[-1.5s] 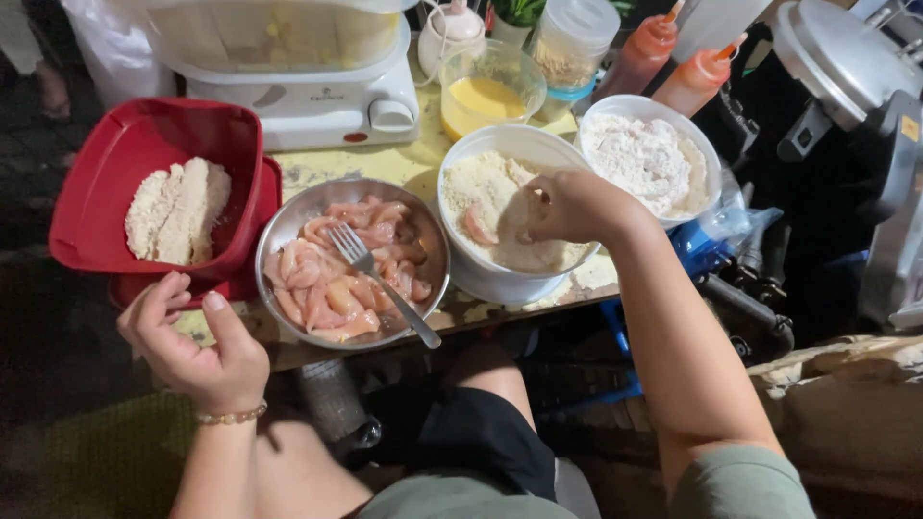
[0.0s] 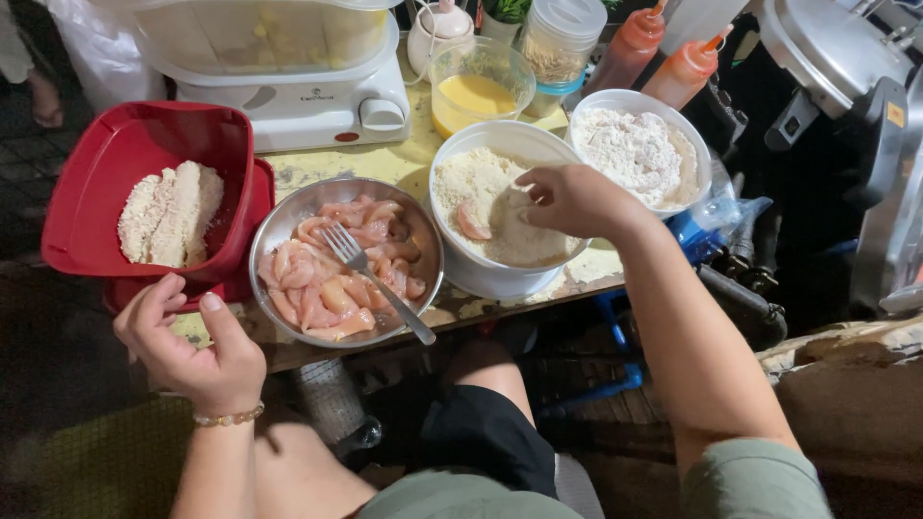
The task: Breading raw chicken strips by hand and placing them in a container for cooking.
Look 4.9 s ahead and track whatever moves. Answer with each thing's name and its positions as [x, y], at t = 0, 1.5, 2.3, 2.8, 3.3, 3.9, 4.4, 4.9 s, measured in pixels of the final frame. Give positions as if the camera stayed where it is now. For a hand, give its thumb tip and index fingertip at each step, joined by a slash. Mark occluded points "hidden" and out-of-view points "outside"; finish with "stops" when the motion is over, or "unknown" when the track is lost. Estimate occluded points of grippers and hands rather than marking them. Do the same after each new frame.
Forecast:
long breaded chicken strip: [519, 206] [524, 188] [521, 200] [528, 210] [538, 207] [539, 209] [550, 194] [536, 197]
right hand: [530, 218]/[522, 182] [536, 191]/[531, 167] [517, 214]/[510, 169] [538, 215]/[541, 169] [545, 199]/[540, 163] [545, 212]/[547, 177] [547, 186]/[536, 155] [538, 180]/[525, 151]

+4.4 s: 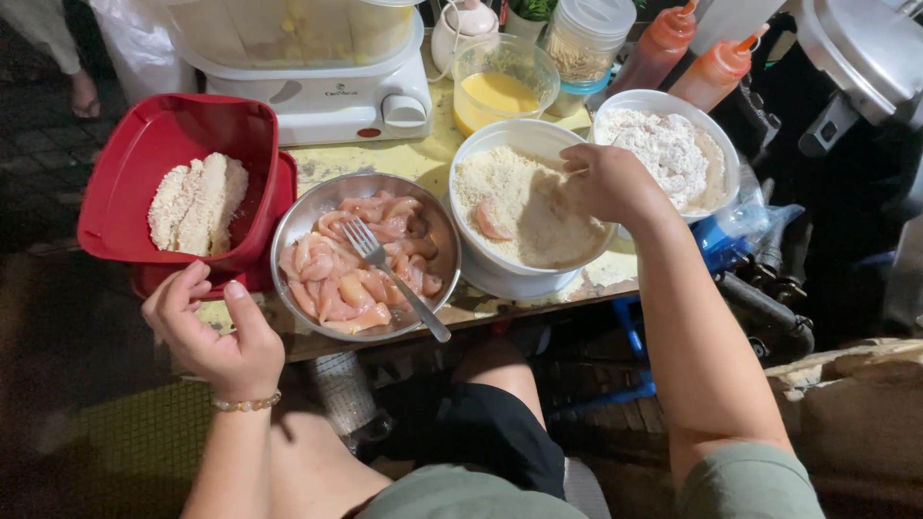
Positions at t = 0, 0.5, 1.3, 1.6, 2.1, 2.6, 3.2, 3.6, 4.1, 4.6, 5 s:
long breaded chicken strip: [571, 195] [556, 197] [543, 183] [542, 158] [540, 183] [555, 192] [549, 208] [560, 197] [552, 173] [573, 145] [563, 141]
left hand: [231, 284]/[201, 272] [231, 284]/[198, 267] [234, 287]/[196, 267] [234, 284]/[198, 266] [235, 284]/[199, 266] [232, 283]/[199, 264] [230, 286]/[191, 265] [231, 286]/[191, 267] [231, 288]/[189, 268] [455, 257]/[437, 220] [550, 192]/[529, 170]
right hand: [568, 186]/[557, 155] [559, 180]/[547, 151] [546, 222]/[541, 190] [574, 142]/[571, 122] [564, 198]/[556, 183] [564, 196]/[566, 189] [527, 184]/[525, 145] [551, 160]/[549, 129] [564, 147]/[564, 107] [590, 115]/[593, 80] [606, 91]/[603, 62]

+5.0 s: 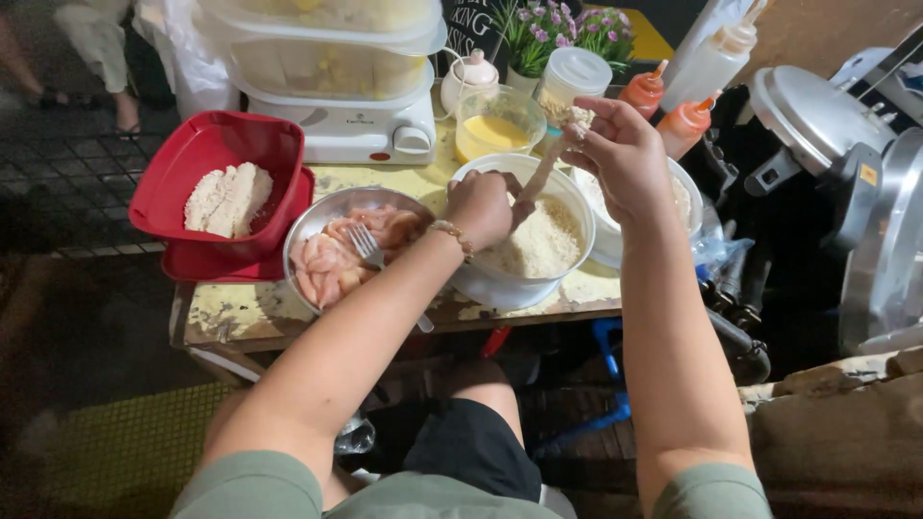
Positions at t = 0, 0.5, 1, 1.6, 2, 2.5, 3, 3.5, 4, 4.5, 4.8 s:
long breaded chicken strip: [545, 166] [537, 158] [507, 179] [345, 151] [226, 132] [251, 189] stops
short breaded chicken strip: [480, 234] [480, 234] [480, 234] [480, 234] [480, 234] [480, 234] [480, 234] [480, 234] [478, 231] [529, 213] [488, 209]
left hand: [533, 209]/[517, 190] [521, 149]/[503, 139] [523, 132]/[530, 128] unknown
right hand: [579, 125]/[579, 103] [573, 164]/[575, 157] [531, 212]/[535, 192] [522, 215]/[519, 209] [521, 217]/[520, 209] [519, 215]/[520, 208] [516, 212]/[521, 210] [513, 247]/[498, 201] [473, 234]/[473, 194] [516, 234]/[521, 194] [489, 236]/[477, 183]

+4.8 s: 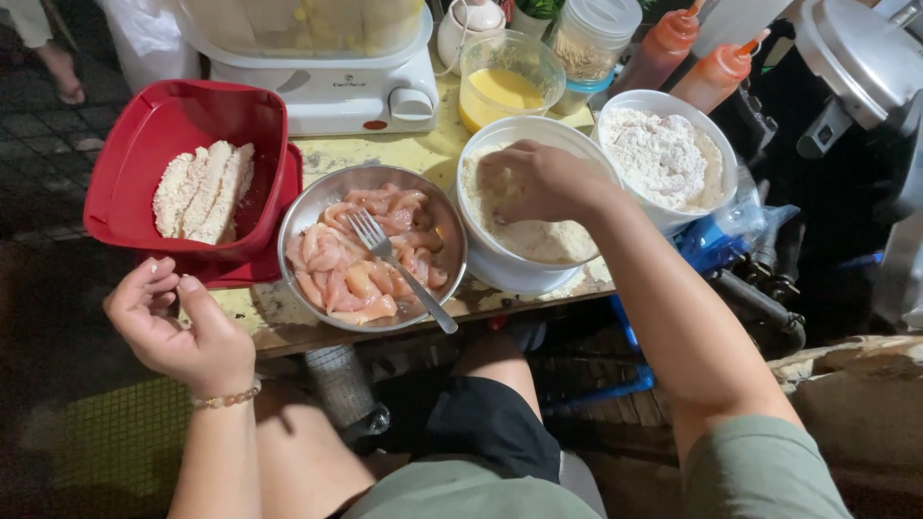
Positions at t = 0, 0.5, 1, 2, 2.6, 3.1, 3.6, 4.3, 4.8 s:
short breaded chicken strip: [505, 187] [510, 192] [515, 197] hidden [533, 195] [529, 174] [547, 190] [512, 188] [522, 187]
right hand: [508, 219]/[491, 158] [546, 162]/[531, 151] [534, 233]/[524, 179] [576, 177]/[570, 144] [529, 212]/[528, 178] [524, 184]/[524, 142] [548, 216]/[550, 165] [511, 205]/[514, 161] [521, 214]/[519, 163]

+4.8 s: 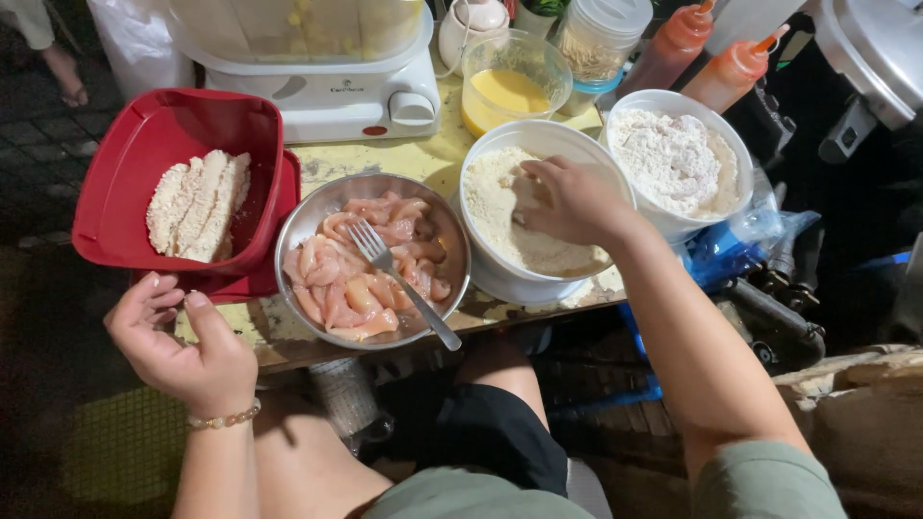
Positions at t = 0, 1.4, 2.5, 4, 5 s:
short breaded chicken strip: [528, 195] [536, 194] [562, 160] [557, 165] [191, 95]
left hand: [195, 303]/[162, 287] [196, 300]/[163, 284] [557, 175]/[549, 140] [561, 144]/[559, 130] [184, 68]/[175, 54]
right hand: [527, 223]/[525, 170] [549, 213]/[533, 177] [575, 173]/[564, 139] [547, 193]/[544, 162] [522, 238]/[525, 201]

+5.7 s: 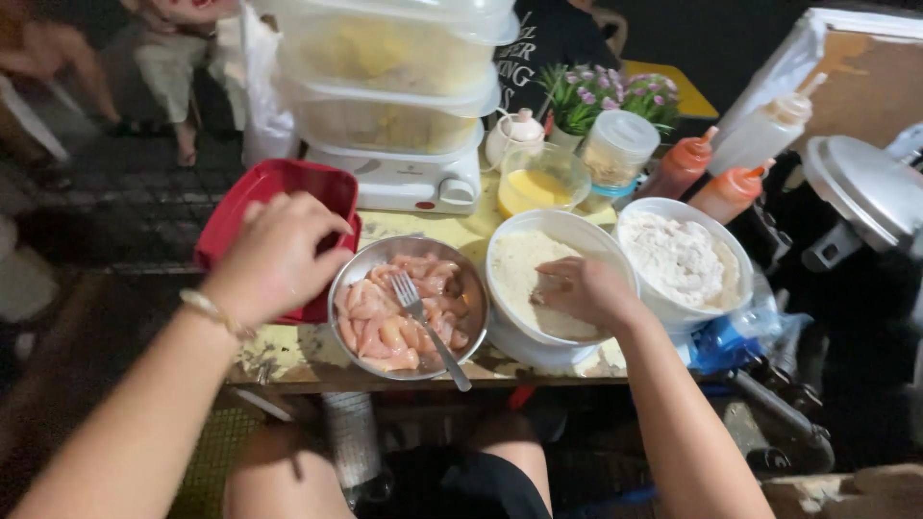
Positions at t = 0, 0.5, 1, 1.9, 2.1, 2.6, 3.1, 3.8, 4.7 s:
short breaded chicken strip: [280, 197] [267, 227] stops
left hand: [344, 258]/[338, 236] [390, 316]/[373, 302] [381, 312]/[369, 305] [392, 284]/[388, 273] [428, 285]/[428, 272] [357, 321]/[351, 306] [353, 319]/[347, 301] [367, 323]/[351, 289] [369, 318]/[353, 289]
right hand: [538, 297]/[539, 268] [552, 277]/[545, 265] [549, 287]/[538, 275] [566, 263]/[562, 252] [568, 267]/[570, 257] [568, 258]/[562, 248] [572, 255]/[564, 237] [669, 268]/[682, 232] [694, 232]/[694, 218]

